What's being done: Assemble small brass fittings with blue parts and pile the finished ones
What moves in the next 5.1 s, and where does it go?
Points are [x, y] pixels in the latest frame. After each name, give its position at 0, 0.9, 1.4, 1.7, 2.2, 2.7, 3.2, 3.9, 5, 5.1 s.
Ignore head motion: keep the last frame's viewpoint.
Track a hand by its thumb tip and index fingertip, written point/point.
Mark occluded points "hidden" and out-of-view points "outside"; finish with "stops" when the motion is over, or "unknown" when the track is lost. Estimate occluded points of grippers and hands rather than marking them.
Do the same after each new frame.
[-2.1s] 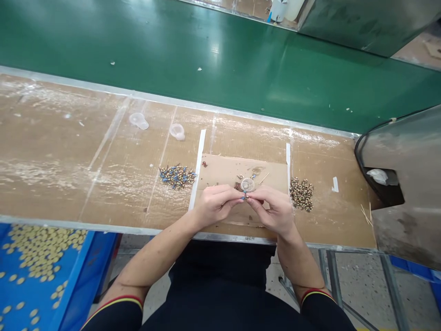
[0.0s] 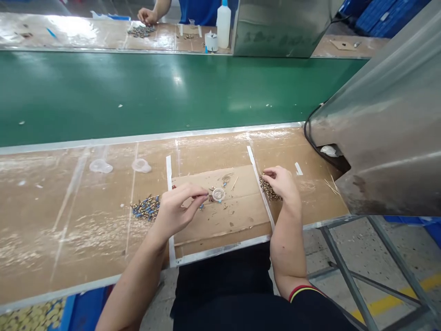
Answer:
small blue and brass fitting: hidden [206, 189] [214, 199] [217, 200] [217, 201] [215, 201] [205, 197] [201, 193] [216, 199] [216, 199]
thin wooden stick: hidden hidden [231, 191] [226, 196] [224, 197] [231, 191] hidden hidden hidden hidden
left hand: [205, 195]/[208, 197] [203, 189]/[205, 188] [215, 199]/[214, 197] [217, 201]/[215, 199] [217, 200]/[216, 199] [216, 202]/[213, 199] [205, 198]/[200, 198] [201, 194]/[197, 193] [217, 202]/[217, 200] [217, 202]/[216, 200]
right hand: [263, 176]/[261, 174] [218, 194]/[218, 197] [239, 184]/[240, 191] [231, 190]/[232, 195] [226, 191]/[229, 197] [235, 184]/[238, 192] [269, 163]/[267, 164] [267, 172]/[264, 173] [223, 199]/[220, 197] [222, 199]/[220, 197]

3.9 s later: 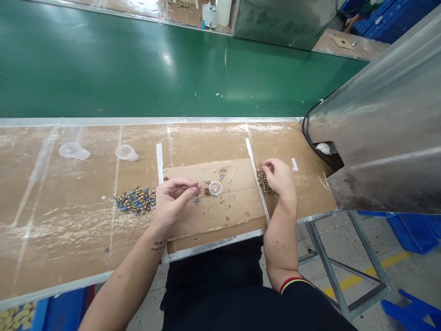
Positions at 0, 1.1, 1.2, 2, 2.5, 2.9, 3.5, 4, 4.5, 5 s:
small blue and brass fitting: [198, 187] [214, 193] [214, 193] [215, 194] [214, 199] stops
left hand: [199, 188]/[193, 186] [216, 196]/[215, 194] [216, 197]/[214, 194] [216, 196]/[211, 197] [214, 198]/[211, 203] [214, 198]/[214, 202] [217, 199]/[211, 200] [212, 202]/[217, 208] [213, 200]/[215, 205] [214, 199]/[219, 199]
right hand: [264, 167]/[262, 167] [222, 194]/[220, 192] [221, 194]/[220, 191] [219, 195]/[215, 196] [218, 197]/[213, 200] [218, 197]/[216, 198] stops

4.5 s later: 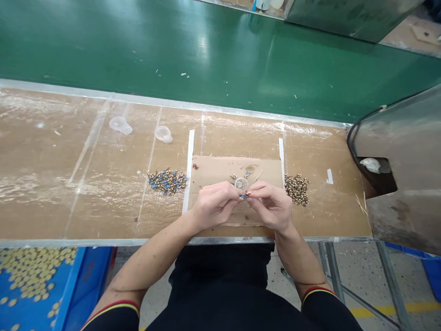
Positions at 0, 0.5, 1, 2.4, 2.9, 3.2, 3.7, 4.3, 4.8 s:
small blue and brass fitting: [244, 196] [246, 196] [207, 184] hidden hidden hidden hidden hidden hidden
thin wooden stick: hidden hidden hidden hidden hidden hidden [254, 181] [260, 187] [255, 191]
left hand: [240, 197]/[243, 203] [242, 197]/[246, 197] [202, 187]/[205, 190] unknown
right hand: [246, 198]/[245, 199] [247, 197]/[246, 198] [262, 188]/[263, 179] [229, 176]/[231, 173] [230, 184]/[233, 185] [244, 183]/[241, 186] [261, 177]/[259, 182] [269, 184]/[266, 189] [264, 188]/[261, 191]

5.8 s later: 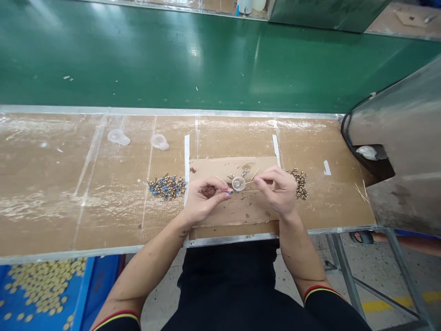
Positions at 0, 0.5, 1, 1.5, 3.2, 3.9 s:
small blue and brass fitting: [229, 192] [230, 187] [235, 189] [235, 189] hidden [224, 170]
left hand: [233, 195]/[227, 192] [232, 190]/[231, 191] [235, 190]/[234, 192] [235, 190]/[234, 192] [228, 176]/[219, 169] [223, 171]/[220, 171]
right hand: [255, 177]/[254, 183] [262, 178]/[259, 181] [258, 184]/[254, 185] [262, 184]/[258, 185] [315, 148]/[301, 148] [244, 169]/[236, 170]

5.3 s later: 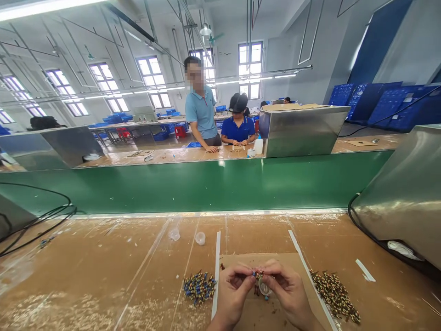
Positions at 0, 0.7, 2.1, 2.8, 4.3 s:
left hand: [253, 274]/[252, 274] [257, 276]/[258, 278] [256, 276]/[253, 280] [256, 276]/[254, 278] [201, 278]/[203, 274]
right hand: [263, 274]/[258, 276] [261, 273]/[257, 275] [260, 275]/[255, 274] [259, 275]/[255, 278] [333, 275]/[328, 271]

